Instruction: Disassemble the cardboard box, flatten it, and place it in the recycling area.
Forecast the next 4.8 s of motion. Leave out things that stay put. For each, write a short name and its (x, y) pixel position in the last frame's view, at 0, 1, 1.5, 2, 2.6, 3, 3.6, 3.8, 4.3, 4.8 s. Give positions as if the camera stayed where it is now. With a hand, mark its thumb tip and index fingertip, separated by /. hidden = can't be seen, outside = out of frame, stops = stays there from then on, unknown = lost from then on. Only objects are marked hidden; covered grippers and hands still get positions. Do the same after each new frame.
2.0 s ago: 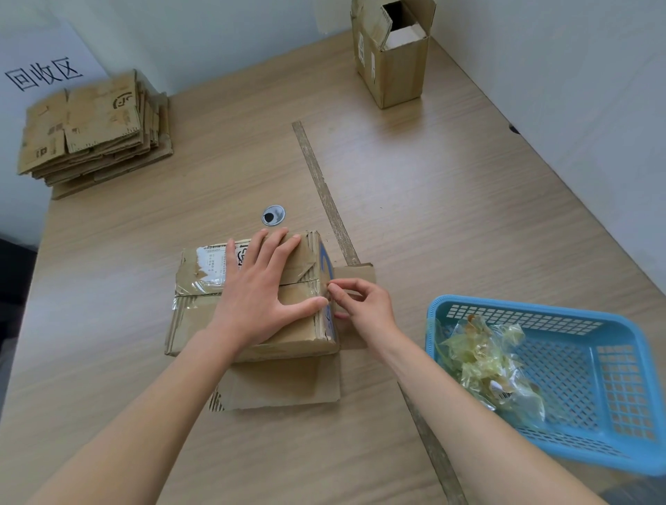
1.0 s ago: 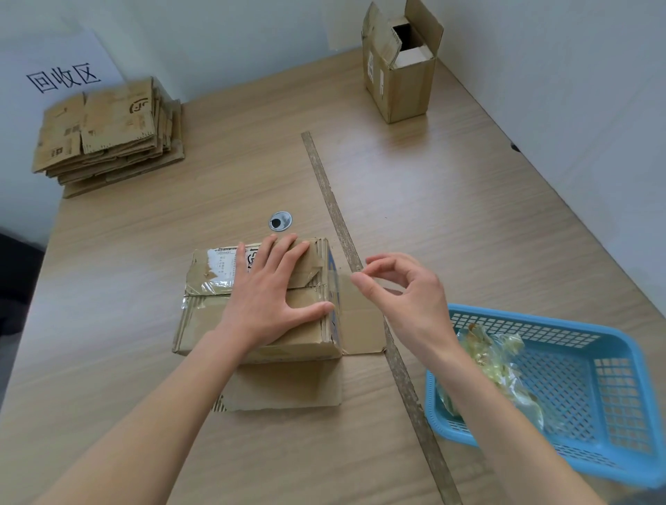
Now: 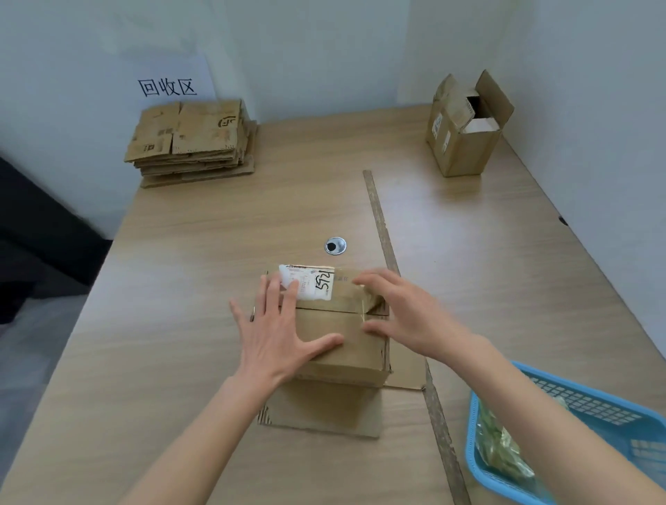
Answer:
cardboard box with blue print and white label: (325, 338) (337, 354) (337, 360) (331, 360) (327, 359) (330, 358) (329, 358) (322, 363) (310, 363) (311, 362)
strip of clear packing tape: (352, 307) (326, 316) (318, 319) (316, 311) (319, 317) (327, 319) (331, 328) (327, 337) stops
left hand: (341, 334)/(294, 275) (334, 351)/(311, 279) (365, 372)/(299, 287) (335, 360)/(313, 290) (324, 330)/(320, 333) (324, 334)/(319, 330) (329, 346)/(322, 325) (368, 373)/(322, 305) (373, 371)/(315, 295) (373, 370)/(318, 299)
right hand: (360, 322)/(353, 279) (351, 296)/(347, 307) (338, 323)/(348, 319) (318, 316)/(327, 306) (362, 355)/(361, 293) (364, 338)/(366, 327) (367, 318)/(370, 323) (367, 312)/(367, 320) (365, 352)/(357, 325) (366, 344)/(362, 342)

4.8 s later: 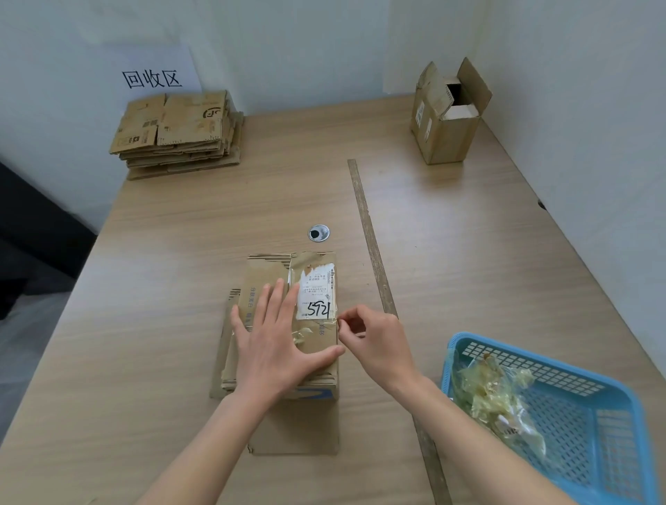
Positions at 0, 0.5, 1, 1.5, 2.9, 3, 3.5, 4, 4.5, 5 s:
strip of clear packing tape: (302, 318) (300, 317) (302, 315) (304, 313) (304, 311) (304, 311) (307, 310) (311, 314) (317, 314) (322, 285)
right hand: (342, 323)/(339, 321) (322, 324)/(328, 312) (332, 310)/(330, 313) (330, 304)/(328, 294) (350, 318)/(343, 303) (343, 319)/(340, 309) (352, 312)/(342, 305) (350, 314)/(339, 307) (353, 322)/(349, 322) (336, 258)/(329, 255)

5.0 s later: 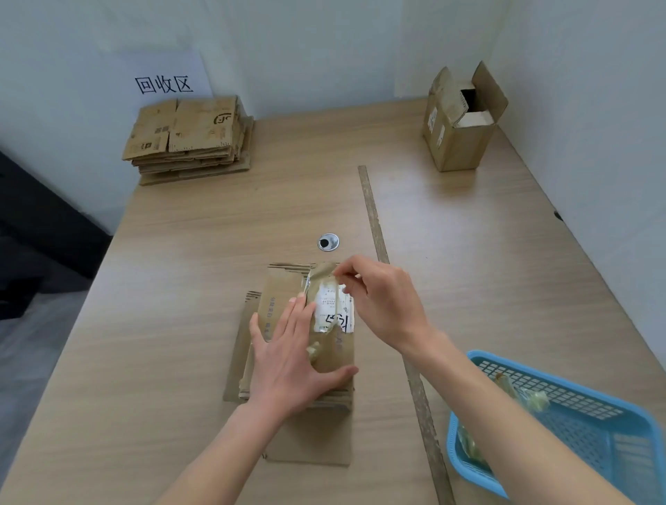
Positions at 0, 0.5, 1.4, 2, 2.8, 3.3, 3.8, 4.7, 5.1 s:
cardboard box with blue print and white label: (299, 349) (281, 356) (276, 364) (293, 371) (308, 363) (297, 357) (324, 357) (347, 351) (347, 354)
strip of clear packing tape: (333, 307) (290, 327) (283, 301) (297, 309) (339, 308) (367, 343) (492, 345) (497, 384) (491, 376)
left hand: (357, 364)/(314, 295) (341, 373)/(301, 291) (322, 374)/(259, 290) (291, 404)/(284, 291) (337, 380)/(283, 326) (325, 372)/(263, 312) (356, 365)/(294, 303) (379, 362)/(315, 298) (377, 361)/(316, 298)
right hand: (347, 277)/(339, 273) (312, 305)/(296, 305) (298, 301)/(316, 310) (304, 296)/(311, 301) (351, 275)/(336, 273) (385, 293)/(372, 292) (508, 358)/(495, 341) (502, 412)/(485, 369) (497, 389)/(480, 367)

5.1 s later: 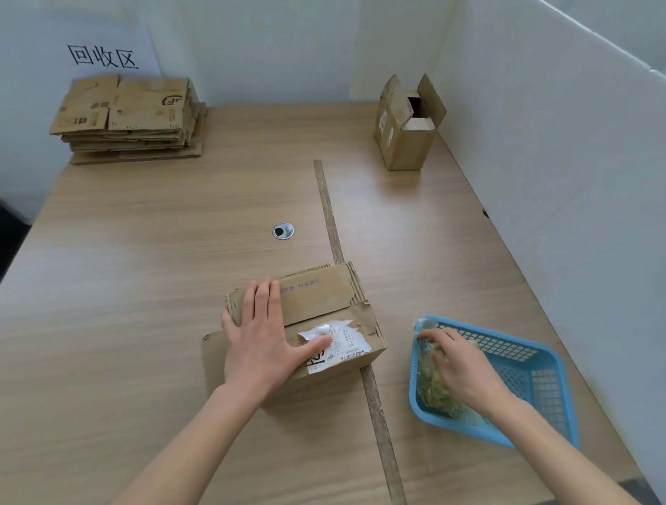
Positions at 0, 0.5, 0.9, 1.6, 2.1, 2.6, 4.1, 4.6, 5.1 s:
cardboard box with blue print and white label: (300, 329) (301, 329) (299, 327) (298, 352) (289, 347) (310, 351) (310, 267) (311, 264) (301, 268)
left hand: (328, 333)/(271, 278) (329, 333)/(271, 279) (329, 332)/(272, 277) (305, 344)/(272, 276) (269, 333)/(230, 257) (273, 348)/(227, 303) (338, 338)/(326, 277) (349, 330)/(328, 277) (341, 328)/(323, 274)
right hand: (432, 358)/(419, 339) (439, 358)/(441, 352) (403, 323)/(400, 304) (351, 362)/(368, 384) (310, 335)/(342, 246) (331, 337)/(360, 267) (334, 323)/(354, 287) (346, 304)/(356, 287) (340, 298)/(343, 278)

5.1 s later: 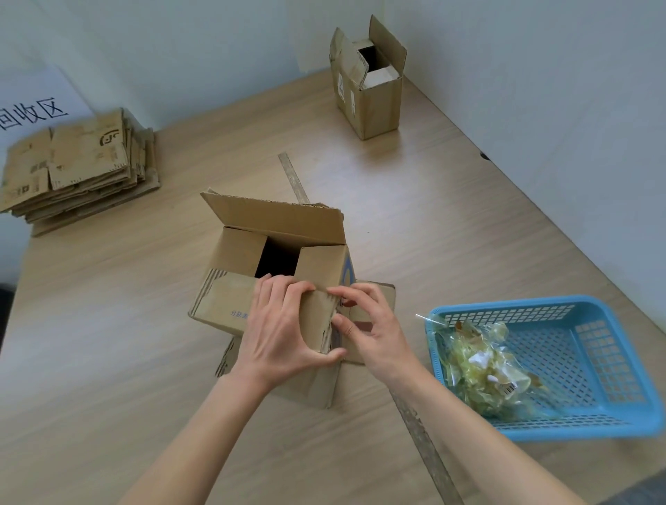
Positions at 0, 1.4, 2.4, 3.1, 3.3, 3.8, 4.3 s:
cardboard box with blue print and white label: (279, 292) (292, 287) (289, 291) (259, 322) (263, 317) (248, 319) (193, 242)
left hand: (344, 349)/(308, 290) (349, 338)/(312, 289) (351, 342)/(310, 288) (242, 328)/(247, 321) (244, 332)/(194, 318) (174, 306)/(146, 285) (62, 254)/(83, 219)
right hand: (333, 315)/(329, 290) (468, 334)/(460, 330) (455, 335)/(455, 320) (256, 319)/(333, 248) (263, 328)/(327, 249) (326, 285)/(313, 241) (312, 83)/(300, 150)

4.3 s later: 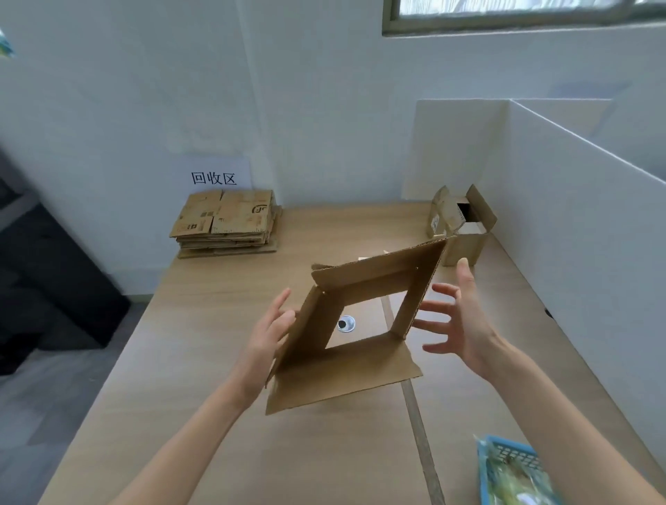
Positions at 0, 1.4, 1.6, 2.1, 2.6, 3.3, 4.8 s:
cardboard box with blue print and white label: (354, 325) (355, 428) (340, 442) (341, 440) (339, 431) (341, 424) outside
left hand: (294, 311)/(296, 289) (320, 432)/(303, 410) (342, 449)/(309, 413) (332, 454)/(311, 407) (329, 449)/(314, 395) (304, 429)/(271, 397) outside
right hand: (457, 262)/(428, 285) (408, 429)/(428, 429) (386, 460)/(406, 470) (376, 405)/(401, 410) (354, 429)/(356, 387) (365, 414)/(377, 378) outside

